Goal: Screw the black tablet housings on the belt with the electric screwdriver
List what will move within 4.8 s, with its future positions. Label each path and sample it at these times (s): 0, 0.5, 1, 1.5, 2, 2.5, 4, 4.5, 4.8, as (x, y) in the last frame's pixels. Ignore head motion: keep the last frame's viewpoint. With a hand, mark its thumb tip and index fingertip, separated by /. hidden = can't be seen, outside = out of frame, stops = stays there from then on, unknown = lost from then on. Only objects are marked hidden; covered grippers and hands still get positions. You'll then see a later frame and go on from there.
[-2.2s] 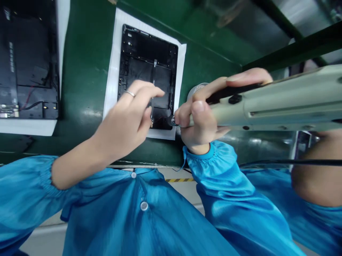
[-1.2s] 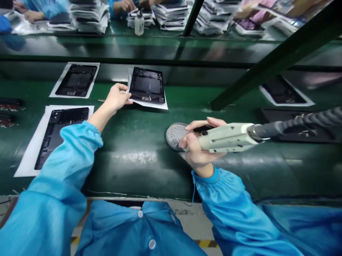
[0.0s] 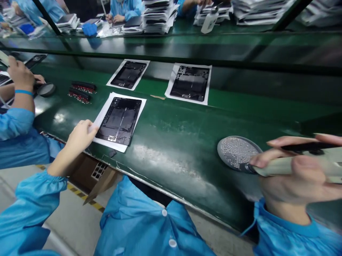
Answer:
pale green electric screwdriver: (305, 162) (316, 166) outside outside outside outside (312, 117) (313, 127) (305, 131)
black tablet housing on white sheet: (120, 121) (128, 121) (166, 124) (224, 127) (202, 124) (199, 123) (190, 123) stops
left hand: (99, 128)/(92, 130) (112, 134)/(102, 123) unknown
right hand: (294, 158)/(314, 139) (295, 161)/(321, 141) (278, 144)/(310, 135) (300, 139)/(321, 131) (287, 138)/(300, 128) (280, 137)/(293, 126) (258, 113)/(280, 101) (253, 120)/(271, 110) (257, 124)/(265, 113)

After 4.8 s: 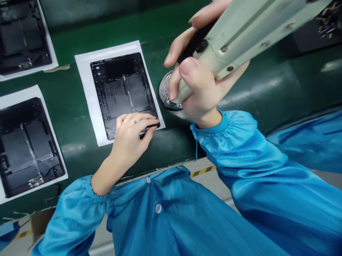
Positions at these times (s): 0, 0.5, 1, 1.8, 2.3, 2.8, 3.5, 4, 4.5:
pale green electric screwdriver: (243, 37) (235, 49) (216, 65) (189, 87) (189, 84) (184, 92) (174, 99) (194, 82) (206, 70)
black tablet housing on white sheet: (124, 95) (124, 96) (122, 98) (118, 101) (118, 101) (120, 103) (120, 103) (119, 102) (125, 99)
left hand: (152, 125)/(158, 125) (152, 126)/(156, 127) (151, 126)/(156, 125) (152, 126)/(157, 120) (154, 128)/(160, 128) (149, 136)/(158, 125) (159, 142)/(162, 127) (158, 141)/(159, 126) (152, 139)/(158, 124)
right hand: (186, 58)/(189, 31) (181, 59)/(186, 34) (182, 70)/(185, 42) (166, 67)/(174, 52) (153, 82)/(152, 41) (143, 105)/(143, 71) (153, 95)/(152, 87) (146, 102)/(153, 79) (155, 94)/(160, 72)

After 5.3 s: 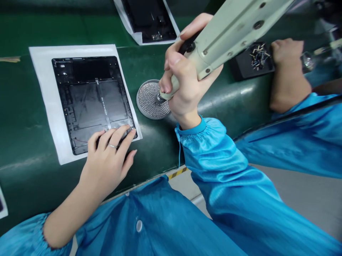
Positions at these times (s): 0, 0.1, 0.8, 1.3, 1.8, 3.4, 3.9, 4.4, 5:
pale green electric screwdriver: (222, 39) (220, 41) (180, 84) (159, 100) (149, 108) hidden hidden (163, 103) (268, 30)
black tablet housing on white sheet: (94, 104) (94, 104) (93, 104) (92, 104) (81, 107) (81, 107) (81, 107) (81, 107) (87, 109)
left hand: (129, 149)/(134, 132) (129, 149)/(134, 132) (130, 147)/(126, 123) (131, 146)/(127, 125) (109, 144)/(108, 117) unknown
right hand: (193, 47)/(178, 43) (188, 44)/(178, 44) (129, 118)/(130, 77) (118, 126)/(124, 88) (110, 137)/(115, 107) unknown

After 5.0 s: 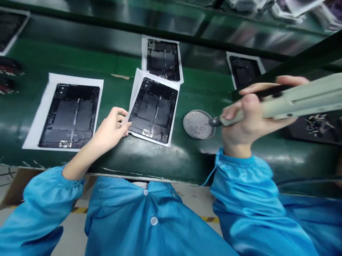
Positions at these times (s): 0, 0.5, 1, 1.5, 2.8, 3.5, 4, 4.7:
pale green electric screwdriver: (286, 103) (301, 106) (303, 107) (277, 106) (299, 93) (254, 107) (252, 112) (243, 116)
black tablet housing on white sheet: (154, 110) (118, 49) (109, 47) (109, 47) (109, 47) (109, 47) hidden hidden
black tablet housing on white sheet: (163, 60) (163, 60) (163, 60) (163, 52) (160, 109) (162, 108) (161, 108) (158, 108)
left hand: (131, 122)/(126, 117) (100, 54)/(96, 59) (142, 67)/(141, 62) (152, 74)/(154, 74) (159, 125)/(162, 122) (177, 123)/(184, 122) (176, 129)/(181, 129) (172, 133)/(174, 130)
right hand: (242, 99)/(273, 86) (248, 102)/(278, 92) (257, 103)/(278, 92) (240, 108)/(245, 97) (238, 100)/(255, 85) (230, 109)/(227, 95) (231, 107)/(232, 95) (222, 116)/(222, 100)

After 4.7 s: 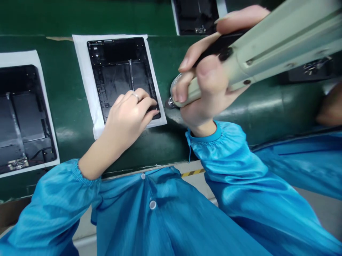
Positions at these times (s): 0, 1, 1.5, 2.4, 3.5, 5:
pale green electric screwdriver: (265, 50) (222, 65) (222, 39) (300, 4) outside (295, 8)
left hand: (152, 111)/(154, 107) (152, 127)/(161, 120) (148, 125)/(157, 116) (146, 124)/(154, 118) (171, 103)/(177, 91) (103, 81)/(104, 82)
right hand: (223, 60)/(216, 31) (164, 79)/(162, 57) (165, 84)/(168, 44) (238, 36)/(253, 1) (280, 25)/outside (234, 38)/(236, 12)

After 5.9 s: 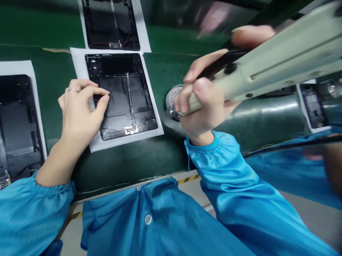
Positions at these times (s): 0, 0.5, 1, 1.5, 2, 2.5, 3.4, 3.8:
pale green electric screwdriver: (262, 65) (224, 79) (211, 82) (196, 94) (260, 68) (227, 81) (279, 31) (256, 39)
black tablet housing on white sheet: (122, 96) (122, 96) (122, 96) (122, 96) (100, 85) outside outside outside
left hand: (106, 99)/(107, 96) (112, 97)/(110, 97) (110, 100)/(112, 98) (96, 130)/(87, 133) (68, 111)/(53, 107) outside (74, 44)/(71, 41) (69, 32)/(68, 39)
right hand: (221, 83)/(242, 39) (147, 92)/(173, 68) (154, 103)/(171, 80) (145, 108)/(165, 69) (190, 78)/(226, 46) (170, 90)/(207, 52) (235, 38)/(230, 32) (225, 41)/(216, 37)

